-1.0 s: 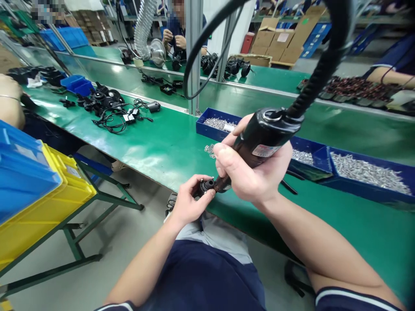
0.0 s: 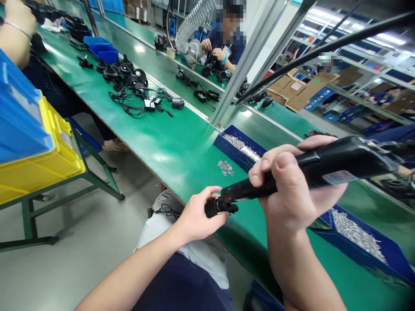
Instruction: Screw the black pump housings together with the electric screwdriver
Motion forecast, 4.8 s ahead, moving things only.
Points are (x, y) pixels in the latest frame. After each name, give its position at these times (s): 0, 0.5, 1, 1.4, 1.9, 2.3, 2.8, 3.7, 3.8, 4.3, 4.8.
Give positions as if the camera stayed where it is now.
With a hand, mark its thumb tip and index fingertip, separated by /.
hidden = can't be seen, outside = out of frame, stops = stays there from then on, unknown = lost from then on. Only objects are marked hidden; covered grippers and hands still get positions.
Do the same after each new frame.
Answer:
black electric screwdriver: (308, 168) (280, 163) (276, 164) (280, 160) (320, 205) (317, 200) (304, 214) (334, 199) (404, 198) (334, 172) (292, 162)
left hand: (227, 214)/(227, 193) (226, 213)/(228, 195) (226, 214)/(228, 194) (226, 215)/(226, 193) (229, 217)/(223, 191) (227, 217)/(224, 197) (226, 217)/(227, 204) (227, 216)/(226, 201) (226, 214)/(223, 197) (227, 213)/(219, 197) (229, 214)/(222, 201)
right hand: (271, 154)/(304, 150) (244, 155)/(274, 148) (242, 154)/(273, 148) (254, 148)/(283, 141) (305, 196)/(356, 172) (292, 187)/(333, 171) (293, 194)/(320, 193) (279, 185)/(332, 177) (333, 176)/(403, 172) (299, 155)/(319, 158) (273, 159)/(298, 154)

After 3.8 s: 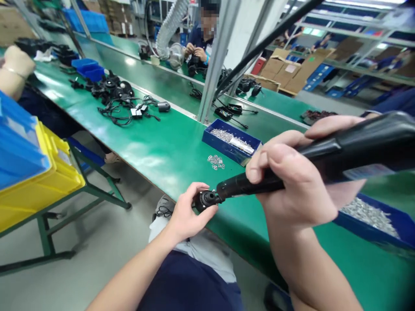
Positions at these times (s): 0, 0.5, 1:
black electric screwdriver: (314, 162) (287, 149) (252, 146)
right hand: (265, 152)/(311, 138) (247, 138)/(269, 138) (232, 146)/(252, 138)

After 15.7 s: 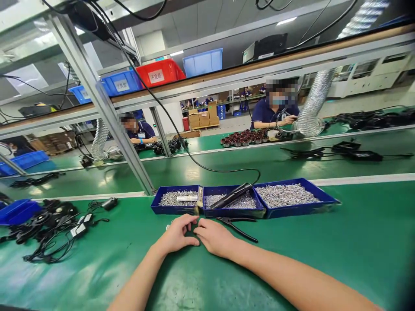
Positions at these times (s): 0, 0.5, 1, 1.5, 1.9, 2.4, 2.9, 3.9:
small bunch of silver screws: hidden (203, 234) (202, 232) (204, 236) (204, 235) (204, 233) (211, 246) (211, 251)
left hand: (202, 246)/(201, 220) (198, 238)/(203, 227) (198, 232)/(201, 232) (198, 232)/(200, 234) (199, 231)/(201, 234) (199, 230)/(201, 233) (203, 227)/(204, 228) (199, 243)/(202, 243)
right hand: (194, 239)/(193, 233) (209, 242)/(206, 229) (210, 237)/(208, 239) (216, 233)/(211, 233) (210, 241)/(210, 241) (208, 237)/(210, 239) (231, 264)/(219, 243) (212, 240)/(211, 237)

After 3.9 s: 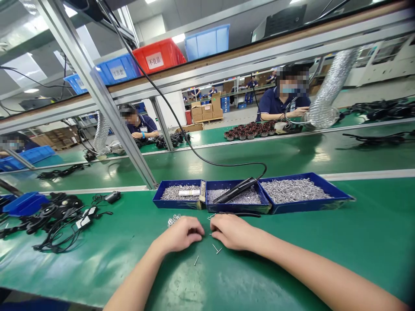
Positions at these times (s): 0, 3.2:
left hand: (201, 238)/(205, 238) (194, 218)/(195, 218)
right hand: (214, 235)/(214, 232) (205, 231)/(196, 231)

